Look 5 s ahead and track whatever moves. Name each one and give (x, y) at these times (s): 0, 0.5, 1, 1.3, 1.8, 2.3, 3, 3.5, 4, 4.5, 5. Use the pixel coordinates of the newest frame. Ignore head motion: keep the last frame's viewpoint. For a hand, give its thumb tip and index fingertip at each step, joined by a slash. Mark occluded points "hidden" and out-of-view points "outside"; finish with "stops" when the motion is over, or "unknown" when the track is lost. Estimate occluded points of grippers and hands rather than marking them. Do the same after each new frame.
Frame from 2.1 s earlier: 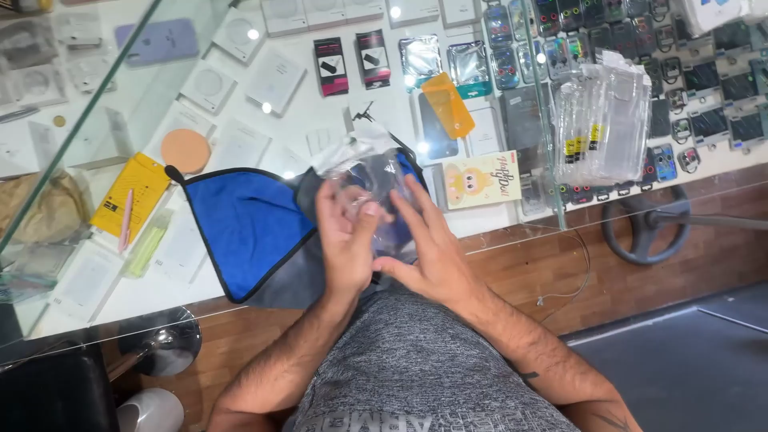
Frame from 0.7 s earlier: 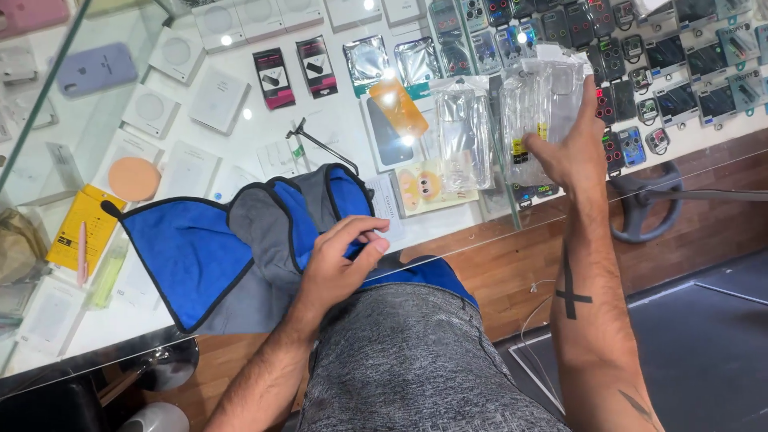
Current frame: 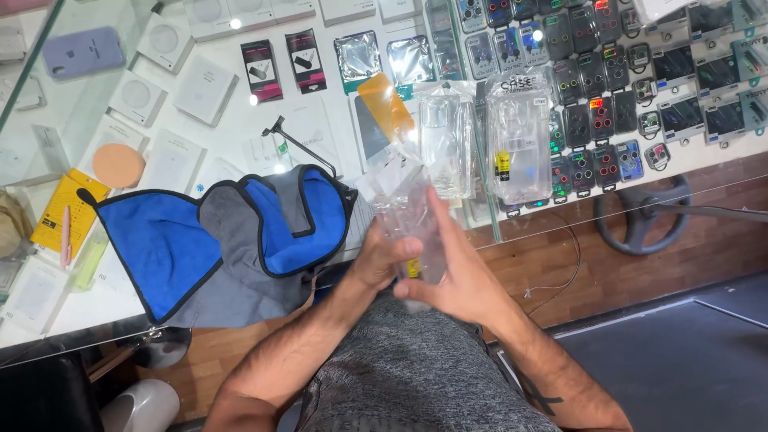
blue and grey cloth: (222, 246) (222, 246) (222, 246) (233, 250) (188, 253) (181, 261) (124, 267) stops
black metal display hook: (302, 148) (302, 148) (302, 148) (302, 148) (302, 148) (295, 151) (307, 247) (267, 214) (254, 213) (258, 224) (303, 241)
clear phone case in bag: (408, 228) (362, 275) (383, 248) (403, 202) (396, 202) (401, 184) (401, 184) (395, 187) (391, 219) (370, 235) (311, 239)
left hand: (422, 244)/(427, 213) (340, 299)/(396, 256) (355, 255)/(383, 257) (344, 245)/(336, 219) (279, 237)/(270, 224) (263, 258)/(265, 247) (287, 255)/(283, 219) (220, 233)/(214, 201) (199, 230)/(189, 193) (208, 241)/(197, 202) (242, 258)/(234, 218)
right hand: (386, 296)/(428, 185) (364, 250)/(357, 197) (379, 230)/(389, 195) (389, 183)/(418, 156) (371, 185)/(371, 174) (325, 168)/(330, 166) (344, 255)/(333, 254) (369, 218)/(398, 170) (358, 279)/(364, 231) (338, 284)/(330, 239) (296, 299)/(288, 248)

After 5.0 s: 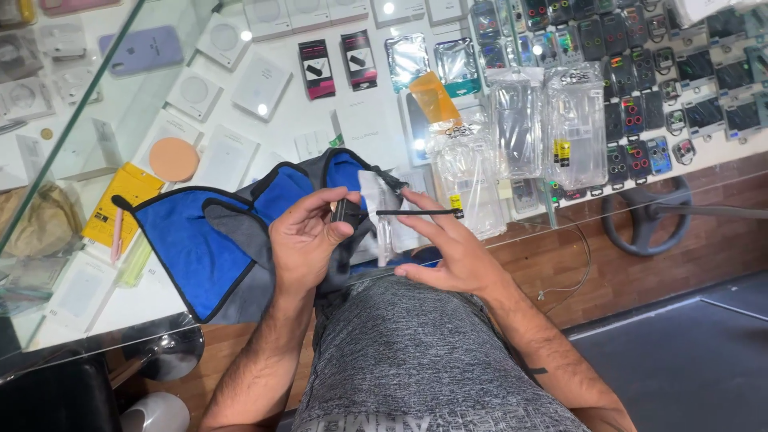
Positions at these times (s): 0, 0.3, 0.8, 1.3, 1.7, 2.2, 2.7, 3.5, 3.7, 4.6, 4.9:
black metal display hook: (402, 212) (400, 210) (393, 200) (382, 194) (380, 197) (405, 210) (389, 205) (387, 196) (379, 190) (406, 210) (401, 210)
clear phone case in bag: (390, 218) (364, 212) (360, 203) (357, 196) (357, 198) (363, 207) (350, 206) (349, 199) (343, 195) (364, 208) (359, 211)
clear phone case in bag with yellow sticker: (466, 178) (467, 175) (477, 179) (482, 212) (468, 220) (406, 225) (367, 209) (364, 202) (360, 199) (368, 206) (371, 208)
clear phone case in white-topped bag: hidden hidden hidden (466, 170) (466, 170) (466, 170) (466, 170) (466, 175) (490, 186) (400, 205) (389, 200)
left hand: (353, 226)/(339, 190) (354, 225)/(336, 189) (351, 218)/(330, 186) (341, 210)/(321, 176) (340, 211)/(322, 177) (361, 223)/(345, 188) (346, 219)/(328, 185) (344, 211)/(327, 178) (335, 202)/(316, 170) (359, 220)/(345, 185) (354, 221)/(341, 189)
right hand: (396, 269)/(396, 217) (454, 202)/(485, 165) (477, 217)/(505, 170) (487, 253)/(504, 212) (476, 255)/(479, 218) (423, 262)/(413, 227) (448, 214)/(480, 179) (458, 220)/(483, 178) (483, 242)/(507, 195) (414, 250)/(414, 213) (433, 222)/(440, 187)

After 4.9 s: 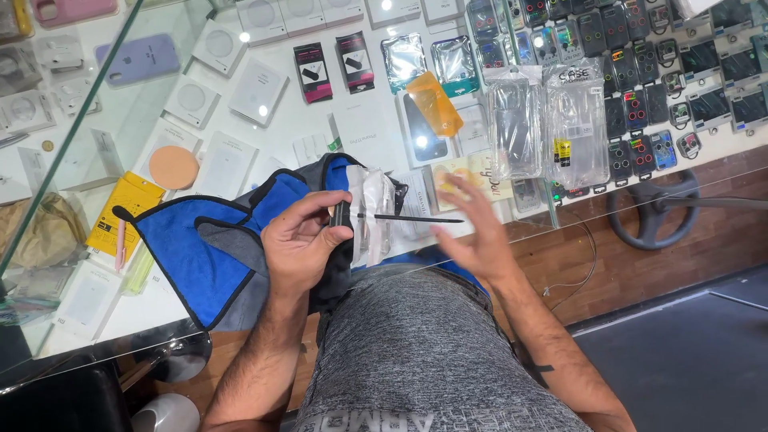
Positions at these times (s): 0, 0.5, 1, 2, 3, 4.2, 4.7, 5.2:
black metal display hook: (398, 217) (394, 207) (388, 202) (393, 204) (404, 209) (400, 211) (393, 209) (391, 208)
clear phone case in white-topped bag: (515, 122) (503, 141) (479, 173) (426, 207) (392, 211) (386, 213) (381, 211) (380, 209)
clear phone case in bag: (358, 216) (353, 210) (346, 205) (350, 208) (359, 211) (358, 213) (352, 212) (350, 210)
clear phone case in white-topped bag: (379, 217) (375, 209) (348, 210) (361, 212) (380, 212) (377, 215) (368, 211) (365, 210)
clear phone case in bag with yellow sticker: (577, 126) (577, 126) (577, 126) (577, 126) (582, 115) (409, 211) (395, 212) (394, 211)
left hand: (352, 229)/(337, 197) (349, 222)/(331, 189) (341, 217)/(322, 186) (346, 219)/(330, 187) (354, 225)/(343, 193) (354, 223)/(339, 192) (347, 224)/(331, 194) (345, 222)/(330, 194)
right hand: (432, 226)/(438, 192) (480, 179)/(505, 172) (479, 231)/(504, 176) (443, 242)/(441, 207) (562, 158)/(602, 130) (420, 235)/(420, 191) (554, 149)/(599, 125) (541, 176)/(594, 128)

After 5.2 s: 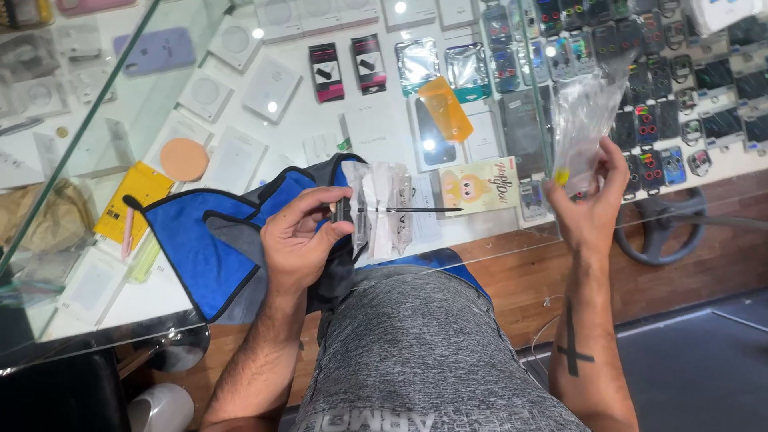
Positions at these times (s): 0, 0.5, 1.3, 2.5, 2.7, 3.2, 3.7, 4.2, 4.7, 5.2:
black metal display hook: (400, 210) (399, 208) (404, 211) (410, 211) (412, 211) (411, 209) (410, 211) (408, 212) (408, 215) (396, 251)
clear phone case in bag with yellow sticker: (586, 130) (488, 216) (432, 212) (424, 212) (423, 209) (430, 209) (430, 212) (427, 213) hidden hidden
clear phone case in white-topped bag: hidden (580, 135) (580, 135) (583, 134) (593, 140) (581, 178) (498, 204) (470, 207) (435, 212) (423, 261)
left hand: (354, 221)/(340, 193) (352, 220)/(338, 192) (357, 223)/(343, 193) (363, 223)/(350, 196) (365, 228)/(355, 198) (366, 221)/(353, 195) (366, 222)/(353, 196) (362, 223)/(350, 195) (362, 225)/(349, 198) (356, 245)/(352, 215)
right hand: (549, 185)/(606, 140) (506, 246)/(507, 200) (451, 236)/(457, 173) (563, 176)/(614, 146) (587, 176)/(625, 150) (565, 250)/(552, 162) (486, 245)/(502, 173) (479, 243)/(482, 171) (421, 248)/(429, 170) (432, 260)/(449, 193)

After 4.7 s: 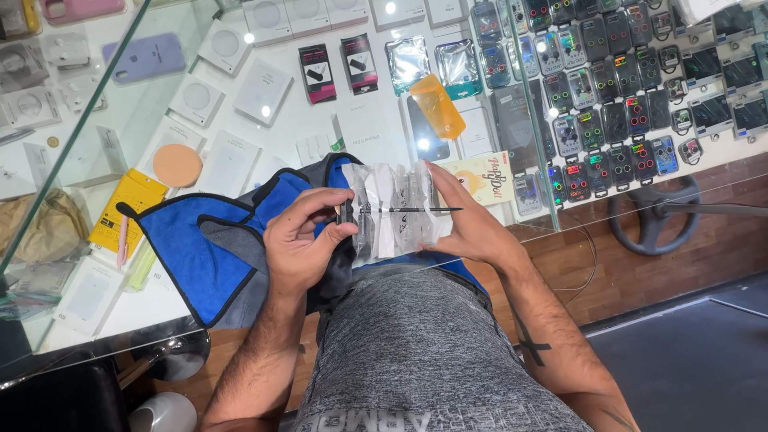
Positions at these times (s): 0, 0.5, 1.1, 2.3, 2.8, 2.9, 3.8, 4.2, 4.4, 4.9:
black metal display hook: (402, 210) (392, 246) (455, 295) outside outside outside outside outside outside outside
clear phone case in white-topped bag: (428, 206) (417, 252) (473, 321) hidden hidden hidden hidden hidden hidden hidden
left hand: (356, 221)/(343, 194) (350, 241)/(345, 211) (425, 266)/(435, 232) outside outside outside outside outside outside outside
right hand: (417, 243)/(422, 165) (428, 255)/(442, 187) (465, 327)/(473, 329) outside outside outside outside outside outside outside

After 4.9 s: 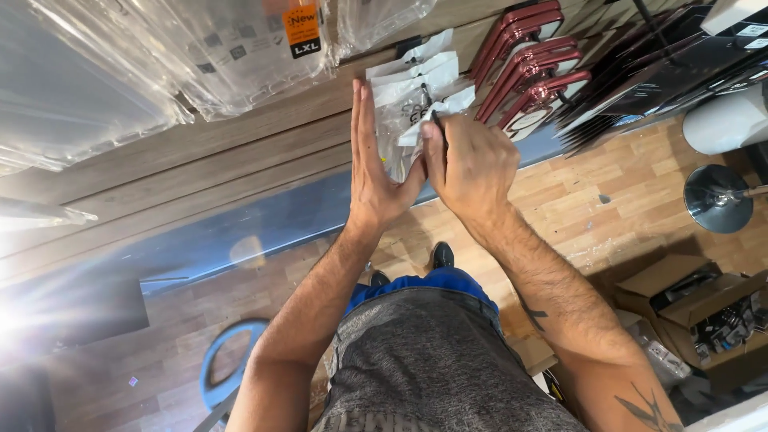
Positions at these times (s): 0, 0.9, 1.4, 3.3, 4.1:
left hand: (415, 150)/(366, 93) (397, 197)/(370, 98) (412, 216)/(372, 113) (673, 267)/(664, 261) unknown
right hand: (430, 127)/(441, 134) (461, 139)/(461, 85) (472, 152)/(487, 101) outside outside

